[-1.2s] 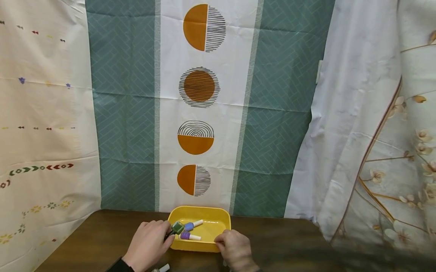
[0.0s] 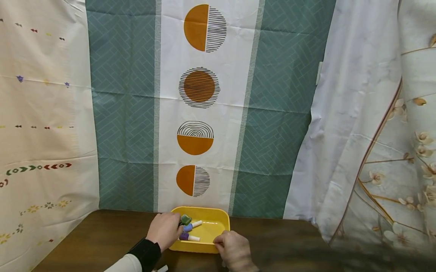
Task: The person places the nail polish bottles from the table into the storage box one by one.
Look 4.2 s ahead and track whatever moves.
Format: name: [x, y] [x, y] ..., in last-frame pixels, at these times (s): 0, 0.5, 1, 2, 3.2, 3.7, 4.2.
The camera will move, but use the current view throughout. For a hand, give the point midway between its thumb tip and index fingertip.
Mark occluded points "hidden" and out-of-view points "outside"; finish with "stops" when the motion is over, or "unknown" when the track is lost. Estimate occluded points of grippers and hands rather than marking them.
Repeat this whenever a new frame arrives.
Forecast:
green nail polish bottle with black cap: [185, 221] [187, 222] [188, 224] [188, 226] [190, 228] [197, 233] [197, 232]

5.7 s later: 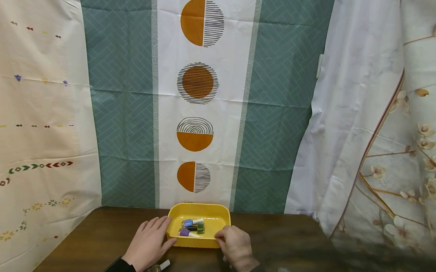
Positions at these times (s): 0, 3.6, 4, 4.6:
gold glitter nail polish bottle with white cap: [159, 267] hidden [160, 265] [162, 254]

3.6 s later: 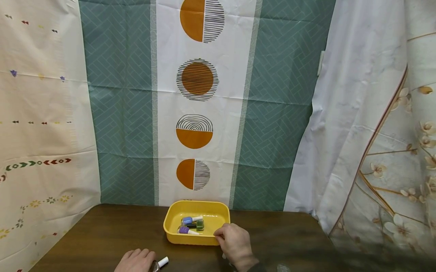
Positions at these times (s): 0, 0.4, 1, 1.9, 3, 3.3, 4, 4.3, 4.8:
gold glitter nail polish bottle with white cap: hidden [159, 262] [162, 251] [173, 231] [184, 219] [185, 218] [188, 218] stops

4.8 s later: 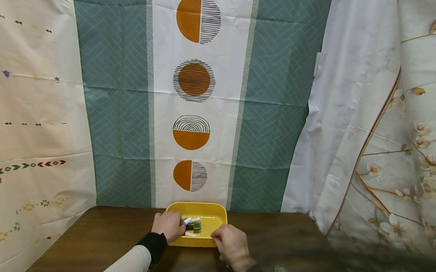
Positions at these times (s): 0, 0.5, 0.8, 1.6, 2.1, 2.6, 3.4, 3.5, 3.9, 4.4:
left hand: [178, 228] [178, 229] [178, 230] [181, 226] [184, 221] [183, 220] [175, 225] [173, 227] [165, 235] [153, 242]

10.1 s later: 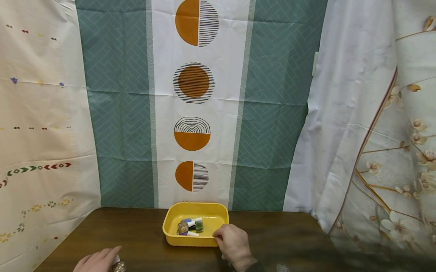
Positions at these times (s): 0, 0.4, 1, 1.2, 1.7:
gold glitter nail polish bottle with white cap: hidden [127, 259] [141, 248] [144, 245] [156, 236]

